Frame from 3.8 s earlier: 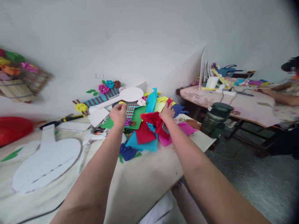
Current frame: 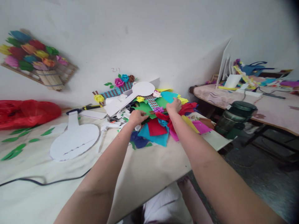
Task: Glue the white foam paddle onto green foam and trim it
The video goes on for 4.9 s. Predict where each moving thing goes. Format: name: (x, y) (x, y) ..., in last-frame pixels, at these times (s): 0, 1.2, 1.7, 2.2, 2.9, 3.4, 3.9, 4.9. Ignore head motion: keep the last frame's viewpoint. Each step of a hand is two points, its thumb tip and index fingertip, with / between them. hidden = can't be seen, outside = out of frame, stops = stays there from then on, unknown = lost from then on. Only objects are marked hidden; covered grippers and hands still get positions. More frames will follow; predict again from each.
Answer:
white foam paddle: (75, 141) (75, 141) (75, 141) (76, 140) (77, 136) (66, 130) (79, 122) (83, 121)
stack of green sheets: (146, 108) (146, 112) (146, 112) (146, 112) (146, 112) (146, 112) (146, 112) (151, 112)
left hand: (147, 116)/(145, 115) (115, 131)/(116, 124) (94, 132)/(94, 124) (53, 151)/(45, 147) (52, 143)/(49, 147) (47, 141)/(46, 142) (71, 134)/(70, 129) (82, 136)/(80, 130)
right hand: (169, 104)/(173, 98) (142, 124)/(142, 124) (134, 121)/(131, 121) (100, 134)/(98, 134) (102, 137)/(99, 135) (94, 128)/(96, 128) (103, 121)/(104, 123) (135, 114)/(137, 113)

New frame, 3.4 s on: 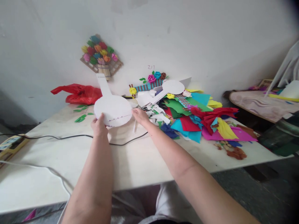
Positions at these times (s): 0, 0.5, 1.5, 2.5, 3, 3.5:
white foam paddle: (113, 109) (123, 104) (126, 105) (114, 115) (114, 118) (114, 118)
left hand: (103, 114)/(102, 114) (119, 112)/(118, 108) (125, 116)/(123, 111) (112, 118)/(104, 115) (142, 107)/(140, 107) unknown
right hand: (132, 111)/(133, 112) (139, 107)/(140, 109) (166, 106)/(167, 106) (177, 111)/(176, 112) (180, 106)/(181, 106) (184, 110)/(187, 107)

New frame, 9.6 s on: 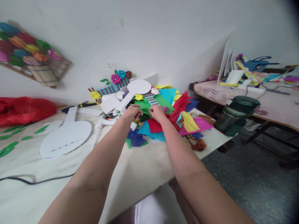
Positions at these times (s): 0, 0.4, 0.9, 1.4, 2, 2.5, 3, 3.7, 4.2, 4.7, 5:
left hand: (141, 112)/(140, 106) (136, 112)/(137, 107) (143, 116)/(143, 111) (142, 111)/(140, 115) (145, 112)/(147, 111) (141, 112)/(142, 112) (137, 105)/(139, 109) unknown

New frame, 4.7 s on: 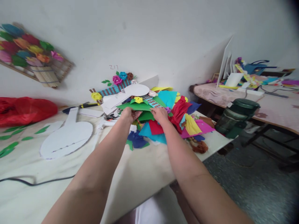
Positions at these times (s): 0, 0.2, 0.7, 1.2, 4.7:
green foam sheet: (146, 116) (148, 117) (145, 115) (147, 117) (71, 133)
stack of green sheets: (141, 106) (141, 107) (140, 107) (139, 108) (146, 113)
left hand: (135, 109)/(138, 108) (140, 110)/(142, 108) (135, 108)/(137, 108) (135, 109)/(136, 108) (52, 151)/(40, 147)
right hand: (151, 111)/(150, 109) (151, 112)/(149, 110) (154, 112)/(150, 109) (153, 108)/(155, 106) (85, 132)/(90, 123)

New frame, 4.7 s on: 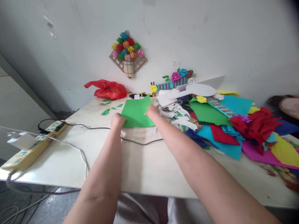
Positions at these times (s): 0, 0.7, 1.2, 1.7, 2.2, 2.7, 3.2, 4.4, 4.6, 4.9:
white foam paddle: (137, 97) (137, 97) (137, 97) (131, 75) (122, 43) (129, 21) (150, 11) (137, 19) (138, 21) (137, 29)
green foam sheet: (137, 112) (136, 114) (136, 113) (135, 110) (130, 86) (134, 78) (143, 69) (137, 75) (138, 76) (138, 79)
left hand: (126, 120)/(120, 115) (126, 121)/(120, 115) (126, 118)/(118, 114) (128, 114)/(123, 114) (124, 107)/(121, 105) (125, 106)/(122, 101) (132, 107)/(137, 105) (135, 104)/(128, 100) (130, 104)/(125, 99) (129, 104)/(124, 99)
right hand: (146, 114)/(150, 108) (139, 125)/(142, 121) (139, 126)/(142, 122) (139, 125)/(141, 119) (147, 109)/(154, 98) (152, 107)/(152, 103) (153, 104)/(152, 100) (149, 107)/(149, 102) stops

